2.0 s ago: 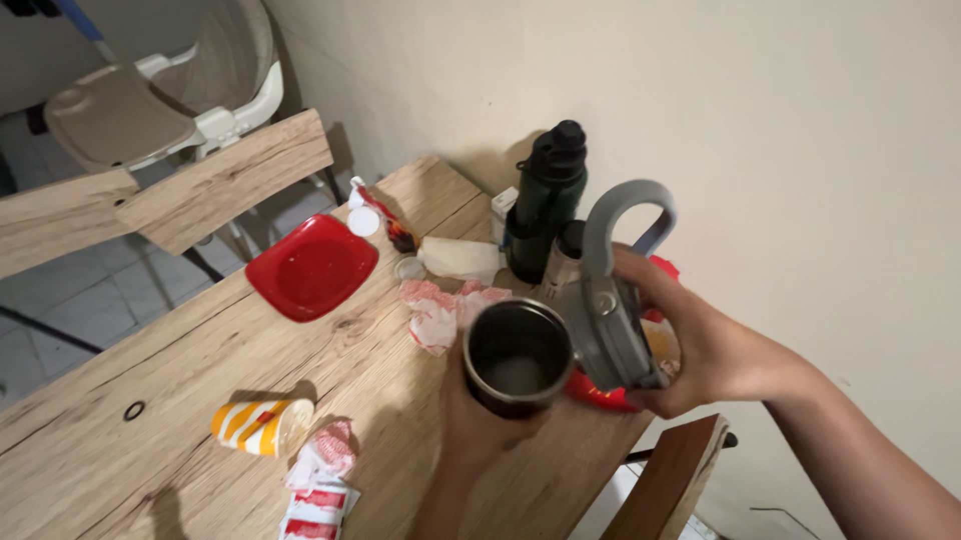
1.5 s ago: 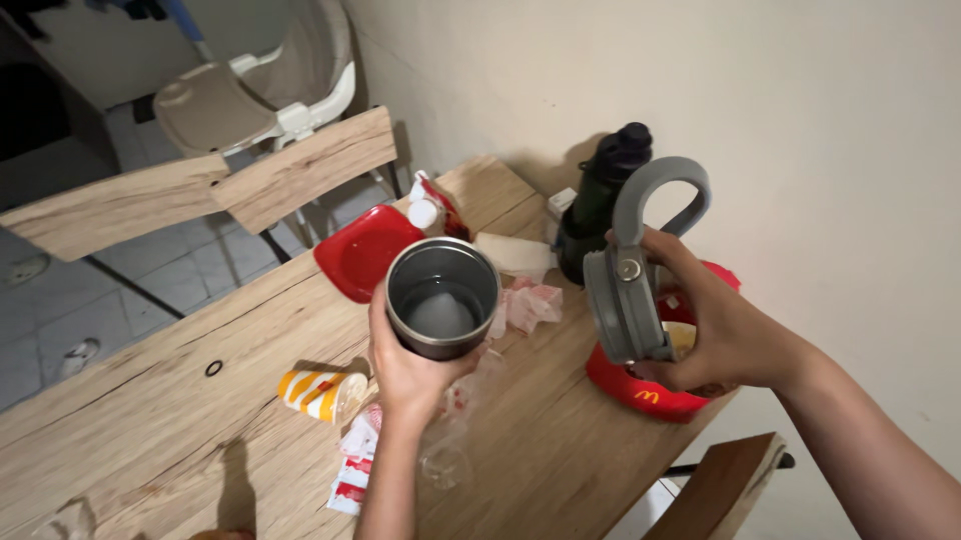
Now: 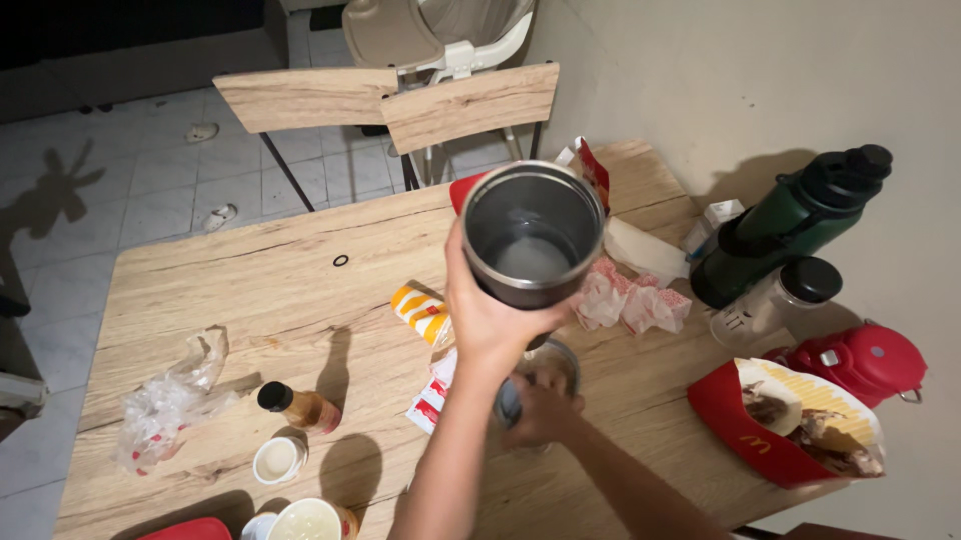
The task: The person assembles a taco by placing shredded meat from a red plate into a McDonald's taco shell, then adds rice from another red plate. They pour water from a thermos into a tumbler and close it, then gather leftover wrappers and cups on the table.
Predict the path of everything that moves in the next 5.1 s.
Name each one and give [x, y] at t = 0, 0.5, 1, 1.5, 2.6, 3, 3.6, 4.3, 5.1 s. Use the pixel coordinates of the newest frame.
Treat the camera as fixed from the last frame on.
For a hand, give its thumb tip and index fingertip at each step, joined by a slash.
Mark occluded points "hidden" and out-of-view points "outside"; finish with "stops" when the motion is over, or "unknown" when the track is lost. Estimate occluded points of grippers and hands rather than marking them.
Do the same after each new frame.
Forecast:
black steel tumbler: [533, 245] [572, 279] [670, 362] [694, 392] [688, 343] [679, 343] [701, 338] [701, 342] [692, 344]
grey tumbler lid with handle: [541, 380] [650, 433] [792, 350] [751, 366] [734, 303] [723, 307] [754, 293] [737, 290] [746, 285]
left hand: [576, 298]/[477, 211] [615, 330]/[528, 240] [715, 424]/[645, 309] [754, 443]/[696, 325] [736, 380]/[703, 281] [716, 377]/[700, 284] [761, 368]/[694, 277] [753, 375]/[702, 273] [765, 373]/[701, 293]
right hand: [503, 451]/[505, 369] [669, 482]/[653, 384] [814, 439]/[780, 288] [815, 453]/[714, 316] [759, 361]/[722, 258] [748, 362]/[682, 274] [765, 289]/[817, 231] [732, 340]/[725, 246] [706, 294]/[755, 243]

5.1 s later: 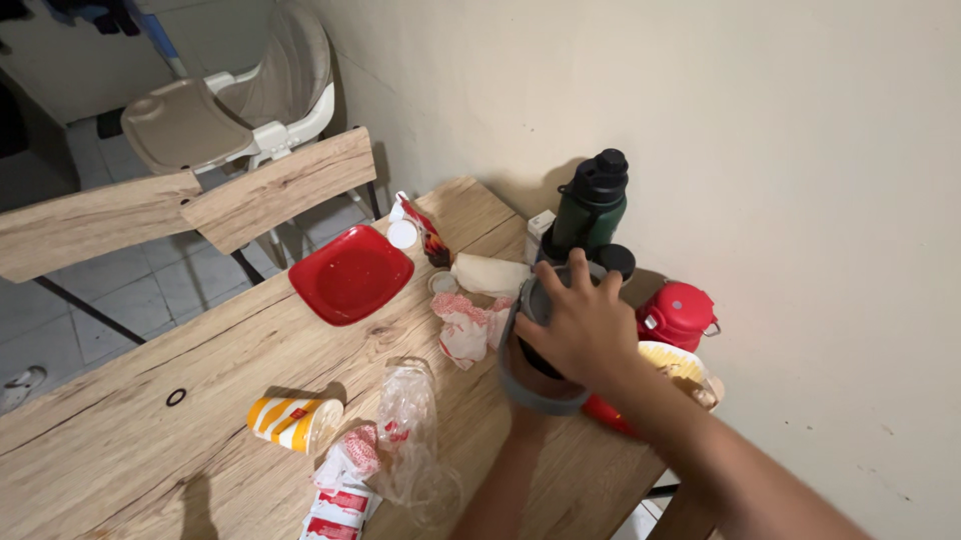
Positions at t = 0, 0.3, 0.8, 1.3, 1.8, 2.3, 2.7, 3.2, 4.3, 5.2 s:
left hand: [596, 368]/[525, 316] [590, 378]/[525, 315] [575, 389]/[519, 316] [572, 388]/[514, 315] [494, 455]/[467, 400] outside outside outside outside outside
right hand: [517, 323]/[543, 264] [522, 333]/[535, 270] [520, 354]/[518, 281] [510, 347]/[517, 280] [545, 387]/[563, 317] outside outside outside outside outside

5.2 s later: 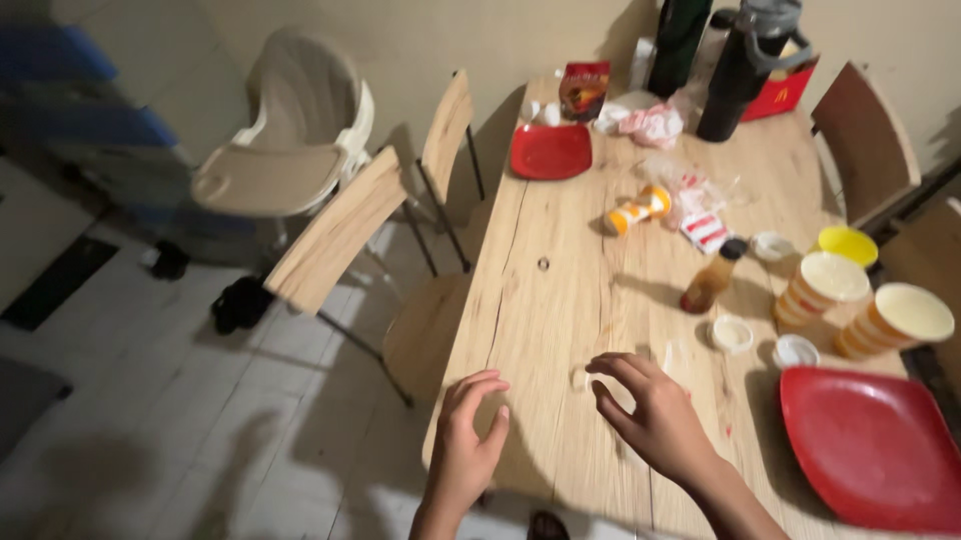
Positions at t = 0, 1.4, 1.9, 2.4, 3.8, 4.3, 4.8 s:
red square plate: [551, 152] [551, 152] [562, 154] [573, 170] [699, 371] [855, 447] [878, 449]
left hand: [504, 411]/[504, 390] [539, 186]/[538, 183] [539, 177]/[532, 179] [537, 189]/[534, 186] [635, 316]/[648, 313] [643, 369]/[651, 364] [627, 359]/[631, 356]
right hand: [598, 395]/[590, 367] [547, 257]/[556, 245] [555, 271]/[563, 257] [553, 278]/[559, 266] [689, 459]/[708, 454] [841, 517]/[854, 509] [875, 518]/[910, 528]

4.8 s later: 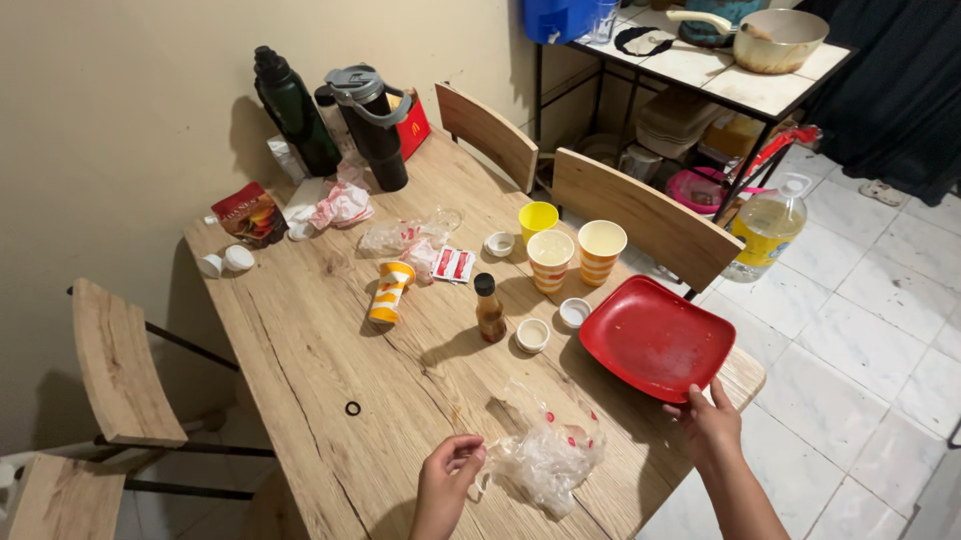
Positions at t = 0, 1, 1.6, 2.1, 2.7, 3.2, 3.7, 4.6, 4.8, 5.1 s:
clear plastic bag: [544, 456] [544, 456] [542, 458] [538, 442] [501, 467] [484, 480] [467, 476] [497, 517] [501, 507] [497, 496]
left hand: [483, 454]/[482, 443] [394, 481]/[399, 477] [350, 535]/[359, 529] [432, 512]/[431, 493] [457, 464]/[472, 442] [422, 482]/[434, 442] [403, 467]/[399, 451] [461, 499]/[462, 490] [459, 485]/[456, 495] [450, 476]/[460, 475]
right hand: [694, 388]/[707, 372] [553, 456]/[555, 427] [517, 493]/[532, 452] [531, 483]/[533, 474] [514, 469]/[515, 416] [515, 476]/[530, 464] [510, 467]/[510, 466] [481, 486]/[475, 475] [484, 478]/[483, 469] [486, 458]/[487, 467]

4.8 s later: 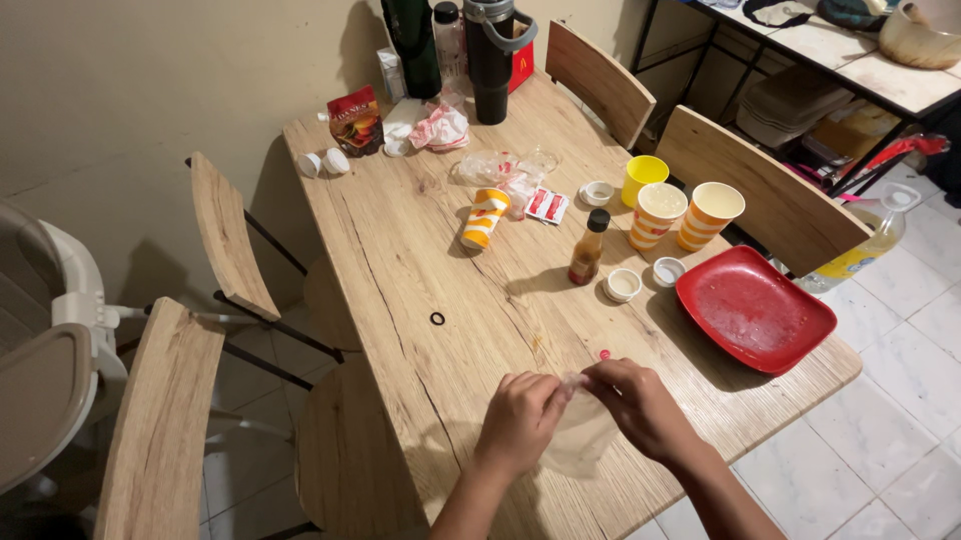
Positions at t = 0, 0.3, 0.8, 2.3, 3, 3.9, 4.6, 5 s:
clear plastic bag: [578, 429] [572, 422] [588, 402] [486, 407] [511, 389] [547, 426] [578, 374] [560, 381]
left hand: [572, 385]/[562, 396] [556, 380]/[564, 382] [563, 388]/[557, 401] [570, 384]/[556, 386] [552, 394]/[542, 396] [567, 395]/[556, 402] [519, 383]/[516, 399] [502, 382]/[507, 399]
right hand: [588, 388]/[586, 382] [590, 374]/[585, 384] [600, 338]/[587, 347] [576, 361]/[580, 359] [586, 352]/[588, 357] [562, 358]/[568, 385] [650, 311]/[642, 333] [645, 315]/[628, 338]

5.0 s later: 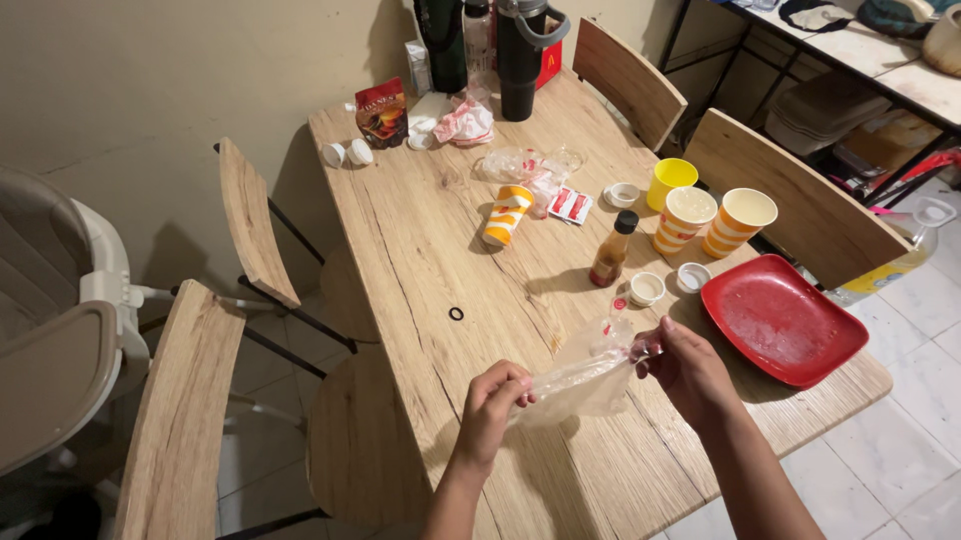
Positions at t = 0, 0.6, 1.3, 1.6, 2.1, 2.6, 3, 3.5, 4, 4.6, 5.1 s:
clear plastic bag: [581, 381] [596, 422] [472, 384] [502, 394] [531, 411] [485, 381] [490, 380] [507, 386] [495, 380] [491, 340] [513, 304]
left hand: [524, 378]/[528, 396] [558, 390]/[566, 342] [529, 367]/[527, 354] [489, 365]/[468, 368] [478, 363]/[477, 349] [445, 384]/[454, 376] [439, 409]/[446, 357] [464, 410]/[487, 391] [451, 377]/[468, 350] [447, 355]/[455, 335] [475, 316]/[471, 289]
right hand: [671, 319]/[653, 342] [685, 300]/[617, 338] [518, 394]/[554, 358] [531, 357]/[529, 341] [515, 364]/[513, 345] [542, 385]/[503, 372] [543, 376]/[531, 352] [510, 419]/[498, 363] [498, 399]/[473, 375] [535, 327]/[536, 297] [547, 267]/[546, 258]

